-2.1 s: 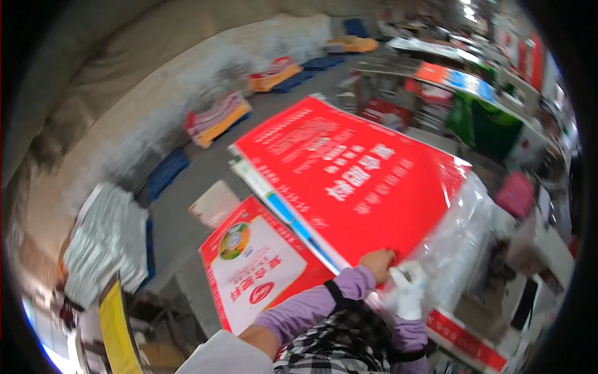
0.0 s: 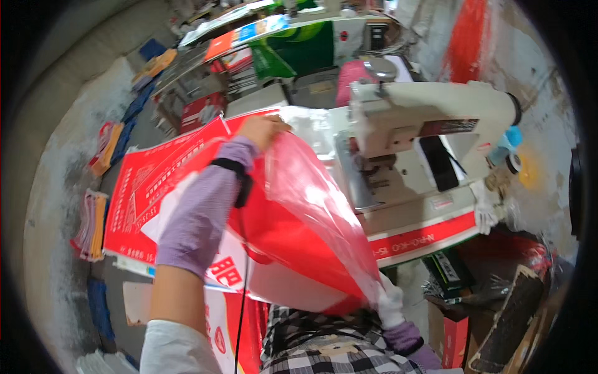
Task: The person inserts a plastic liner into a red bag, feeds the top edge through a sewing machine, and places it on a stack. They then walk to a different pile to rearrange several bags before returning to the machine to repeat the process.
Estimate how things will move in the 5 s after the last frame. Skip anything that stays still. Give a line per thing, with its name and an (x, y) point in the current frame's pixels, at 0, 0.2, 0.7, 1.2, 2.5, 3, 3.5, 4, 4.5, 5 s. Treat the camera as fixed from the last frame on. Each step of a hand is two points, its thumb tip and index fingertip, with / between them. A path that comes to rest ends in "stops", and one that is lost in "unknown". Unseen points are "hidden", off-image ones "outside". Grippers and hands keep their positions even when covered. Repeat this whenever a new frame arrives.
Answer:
red fertilizer bag with plastic liner: (257, 224) (305, 238) (304, 199) (262, 201) (323, 182) (295, 204) (290, 207) (263, 173) (221, 191) (198, 222)
left hand: (272, 133)/(284, 128) (326, 158)/(334, 157) (341, 180)/(343, 176) (283, 309)/(275, 310) (283, 247)/(281, 234) (345, 337)/(336, 329) (325, 336)/(332, 325) (151, 133)/(146, 126) (164, 283)/(156, 264) (166, 293)/(174, 285)
right hand: (381, 283)/(380, 270) (405, 319)/(403, 308) (386, 298)/(383, 287) (328, 239)/(324, 228) (357, 232)/(360, 202) (357, 239)/(368, 208) (355, 208)/(357, 181) (346, 265)/(350, 250) (351, 280)/(350, 267) (267, 286)/(265, 266)

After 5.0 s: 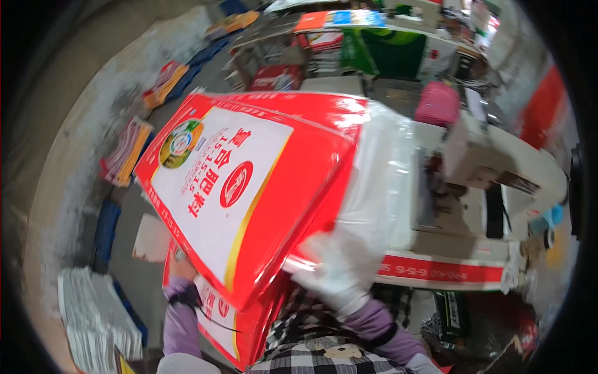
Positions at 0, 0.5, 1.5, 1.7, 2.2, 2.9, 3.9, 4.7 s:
red fertilizer bag with plastic liner: (238, 182) (176, 284) (213, 295) stops
red fertilizer bag with plastic liner: (332, 196) (332, 196) (269, 158) (271, 160) (253, 158) (249, 157) (237, 190) (200, 207)
left hand: (182, 246)/(192, 240) outside (336, 220)/(338, 221) (332, 225)/(333, 228) (302, 217)/(303, 208) (308, 235)/(304, 233) (193, 321)/(195, 312) (119, 128)/(118, 123)
right hand: (304, 273)/(309, 251) (262, 274)/(249, 259) (369, 232)/(374, 225) (339, 227)/(344, 225) (302, 232)/(309, 223) (324, 234)/(329, 232) (362, 183)/(375, 173) (276, 298)/(267, 282)

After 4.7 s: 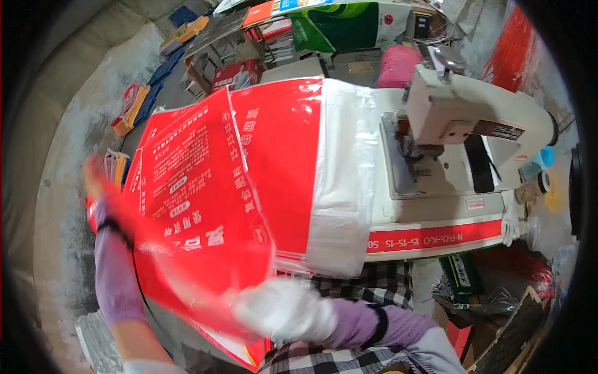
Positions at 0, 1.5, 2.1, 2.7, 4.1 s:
red fertilizer bag with plastic liner: (192, 224) (289, 175) (355, 185) (389, 147) (335, 161)
left hand: (109, 168)/(108, 163) (356, 275)/(357, 283) (349, 294)/(347, 288) (395, 261)/(385, 238) (115, 127)/(122, 110)
right hand: (268, 295)/(257, 282) (343, 246)/(336, 232) (377, 247)/(402, 223) (401, 193)/(411, 165) (410, 245)/(407, 246)

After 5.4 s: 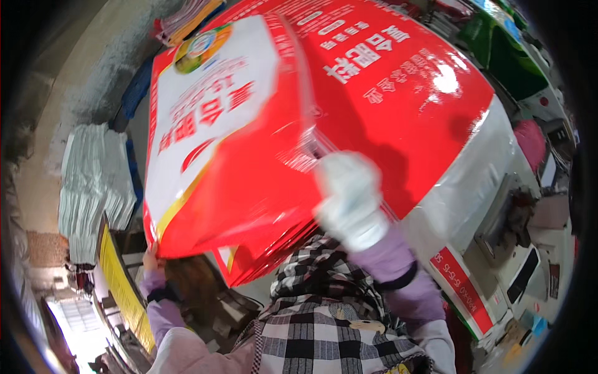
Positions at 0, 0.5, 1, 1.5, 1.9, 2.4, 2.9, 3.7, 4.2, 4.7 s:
red fertilizer bag with plastic liner: (229, 136) (253, 185) (266, 172) (245, 171) stops
left hand: (158, 240)/(161, 243) (229, 282)/(232, 282) (233, 240)/(225, 235) (405, 215)/(429, 203) (412, 219)/(429, 212) (397, 215)/(416, 205) (403, 214)/(424, 204) (213, 356)/(215, 355) (166, 276)/(168, 272) (157, 214)/(159, 212)
right hand: (336, 192)/(334, 175) (347, 200)/(347, 184) (341, 241)/(337, 232) (426, 272)/(444, 247) (425, 274)/(443, 256) (425, 274)/(432, 256) (423, 280)/(435, 256) (420, 276)/(421, 259) (259, 276)/(262, 269) (173, 155)/(177, 153)

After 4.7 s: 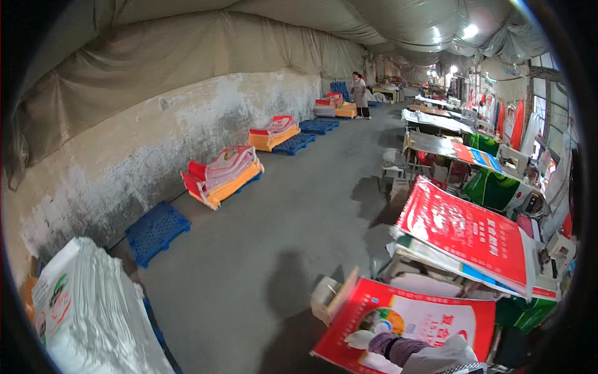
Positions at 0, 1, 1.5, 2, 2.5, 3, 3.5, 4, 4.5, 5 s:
left hand: outside (211, 203)/(213, 203) (199, 205)/(200, 205) (220, 192)/(220, 192) (206, 171)/(202, 175) (205, 170)/(200, 174) (204, 168)/(200, 170) (204, 167)/(200, 169) (204, 167)/(200, 169) (201, 169)/(198, 173)
right hand: (351, 347)/(349, 345) (264, 217)/(267, 218) (234, 159)/(234, 161) (200, 166)/(195, 167) stops

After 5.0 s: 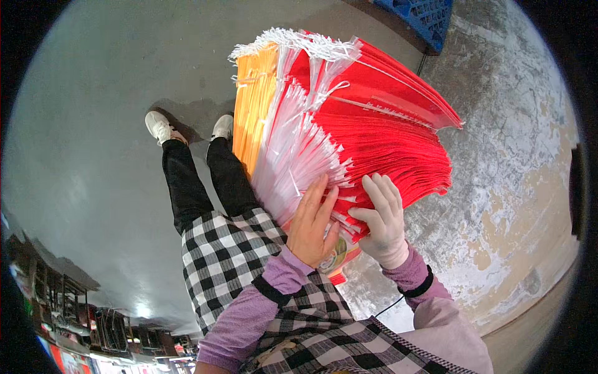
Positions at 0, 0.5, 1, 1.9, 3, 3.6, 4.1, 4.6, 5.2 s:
left hand: (333, 223)/(335, 186) (330, 224)/(335, 189) (332, 227)/(335, 197) (331, 215)/(332, 186) (331, 214)/(331, 183) (335, 205)/(333, 178) (334, 201)/(324, 160) (336, 203)/(332, 173) (334, 194)/(328, 165)
right hand: (361, 224)/(359, 210) (363, 219)/(359, 192) (366, 215)/(362, 197) (358, 207)/(366, 180) (360, 196)/(362, 182) (357, 195)/(361, 181) (358, 191)/(357, 160) (360, 192)/(362, 176) (359, 178)/(357, 152)

